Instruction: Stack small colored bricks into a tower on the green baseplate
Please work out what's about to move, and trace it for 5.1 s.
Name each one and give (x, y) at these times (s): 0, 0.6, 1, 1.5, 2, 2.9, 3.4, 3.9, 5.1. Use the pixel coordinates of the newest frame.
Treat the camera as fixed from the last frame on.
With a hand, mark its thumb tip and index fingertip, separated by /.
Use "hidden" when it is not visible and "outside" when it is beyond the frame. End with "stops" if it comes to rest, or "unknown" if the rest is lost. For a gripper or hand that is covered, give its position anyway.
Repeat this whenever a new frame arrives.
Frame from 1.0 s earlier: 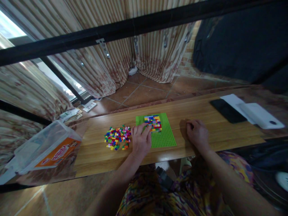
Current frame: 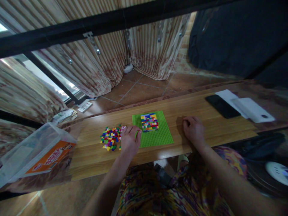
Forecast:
left hand: (139, 131)/(140, 132) (147, 128)/(150, 127) (148, 128)/(151, 128) (148, 128)/(151, 127) (151, 126)/(153, 126) (151, 127)/(153, 127) (151, 127)/(152, 128) (151, 129)/(153, 127) (123, 138)/(125, 135)

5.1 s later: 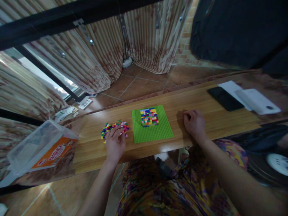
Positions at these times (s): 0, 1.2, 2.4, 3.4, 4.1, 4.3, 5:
pile of small colored bricks: (113, 129) (113, 129) (113, 129) (113, 129) (120, 137) (123, 140) (124, 136)
left hand: (123, 133)/(125, 130) (143, 126)/(145, 127) (153, 120)/(154, 123) (107, 132)/(103, 126) (114, 126)/(118, 121) (118, 125)/(122, 120) (111, 116)/(110, 113)
right hand: (186, 114)/(183, 114) (186, 115)/(183, 114) (186, 114)/(182, 115) (184, 118)/(183, 118) (119, 126)/(117, 122) (119, 127)/(116, 125) (133, 137)/(129, 135)

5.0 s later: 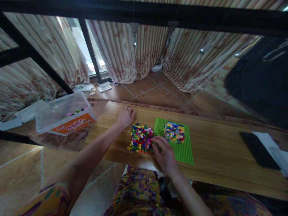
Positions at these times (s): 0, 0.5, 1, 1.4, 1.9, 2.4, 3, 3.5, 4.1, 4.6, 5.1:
small dark brick: hidden hidden (182, 143) (180, 137) (180, 138) (181, 135) (181, 135) hidden hidden hidden hidden
right hand: (154, 144)/(150, 141) (145, 150)/(142, 150) (184, 145)/(182, 143) (181, 139)/(180, 138) (180, 139)/(182, 138) (182, 136)/(183, 136) (180, 135)/(182, 137) (193, 141)/(192, 142) (147, 156)/(145, 153) (148, 154)/(144, 152) (146, 154)/(143, 153)

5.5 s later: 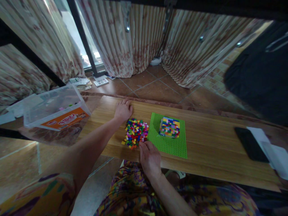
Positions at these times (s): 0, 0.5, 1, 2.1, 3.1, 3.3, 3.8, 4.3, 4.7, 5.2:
small red brick: hidden hidden (181, 136) (181, 133) (177, 130) hidden hidden hidden hidden hidden
right hand: (142, 147)/(138, 144) (157, 148)/(153, 148) (183, 138)/(179, 137) (182, 135)/(180, 132) (180, 131)/(179, 130) (167, 138)/(164, 137) (142, 144)/(139, 143) (151, 144)/(147, 140) (152, 145)/(148, 144) (146, 141)/(144, 140)

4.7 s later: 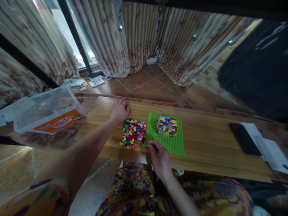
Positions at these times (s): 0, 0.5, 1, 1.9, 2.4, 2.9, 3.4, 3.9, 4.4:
small red brick: hidden (143, 140) (160, 139) (176, 131) (175, 131) (176, 131) hidden hidden hidden
right hand: (150, 145)/(146, 144) (144, 140)/(142, 140) (161, 141)/(158, 140) (177, 133)/(176, 131) (176, 133)/(176, 131) (176, 133)/(177, 132) (179, 137)/(180, 136) (148, 141)/(144, 137) (148, 139)/(144, 140)

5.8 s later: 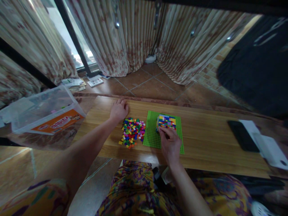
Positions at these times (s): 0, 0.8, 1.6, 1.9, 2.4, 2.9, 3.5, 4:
right hand: (161, 129)/(158, 129) (161, 130)/(158, 130) (161, 132)/(157, 129) (160, 132)/(157, 130) (164, 135)/(160, 131) (161, 134)/(158, 128) (161, 134)/(157, 129) (132, 126)/(134, 118)

